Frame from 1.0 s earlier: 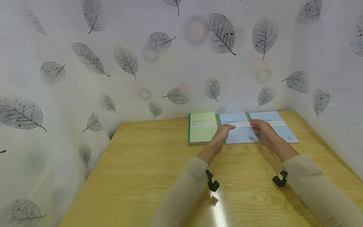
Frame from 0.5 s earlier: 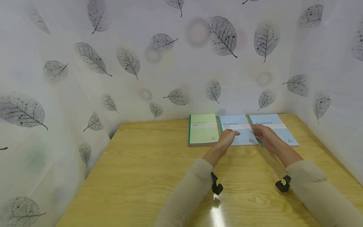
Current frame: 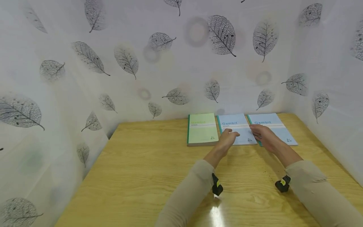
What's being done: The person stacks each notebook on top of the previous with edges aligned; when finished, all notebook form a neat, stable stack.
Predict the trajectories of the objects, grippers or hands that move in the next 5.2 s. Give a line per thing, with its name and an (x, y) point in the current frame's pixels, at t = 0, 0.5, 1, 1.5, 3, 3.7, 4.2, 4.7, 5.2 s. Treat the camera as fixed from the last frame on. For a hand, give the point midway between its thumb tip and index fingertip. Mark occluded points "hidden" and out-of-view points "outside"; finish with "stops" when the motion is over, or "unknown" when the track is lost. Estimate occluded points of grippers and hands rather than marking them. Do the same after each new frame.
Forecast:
light blue notebook: (237, 129) (237, 129) (238, 129) (237, 128) (234, 122) (217, 121) (206, 125) (203, 128) (203, 128)
left hand: (236, 132) (237, 133) (238, 127) (232, 130) (221, 128) (201, 127) (192, 131) (187, 132) (187, 131)
right hand: (251, 126) (250, 127) (250, 127) (249, 128) (249, 126) (232, 124) (220, 128) (217, 130) (217, 129)

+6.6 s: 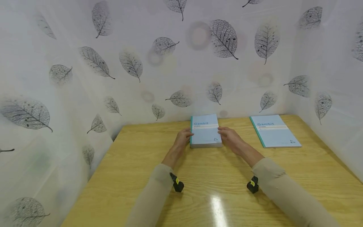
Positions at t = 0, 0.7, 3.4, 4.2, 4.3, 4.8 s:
light blue notebook: (275, 131) (275, 131) (268, 133) (257, 123) (254, 122) (236, 120)
left hand: (192, 131) (229, 132) (258, 136) (242, 131) (238, 130) (220, 127)
right hand: (219, 130) (253, 125) (285, 136) (272, 126) (270, 125) (250, 121)

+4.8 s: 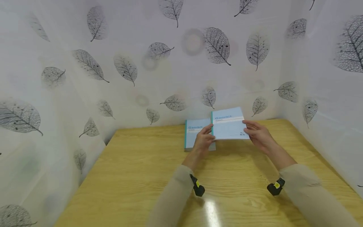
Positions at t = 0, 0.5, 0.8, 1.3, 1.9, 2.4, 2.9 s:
light blue notebook: (229, 124) (216, 125) (207, 127) (201, 132) (200, 132) (200, 134) hidden
left hand: (214, 131) (200, 132) (193, 134) (189, 137) (184, 137) (184, 137) unknown
right hand: (242, 125) (228, 127) (221, 129) (215, 134) (212, 134) (212, 134) unknown

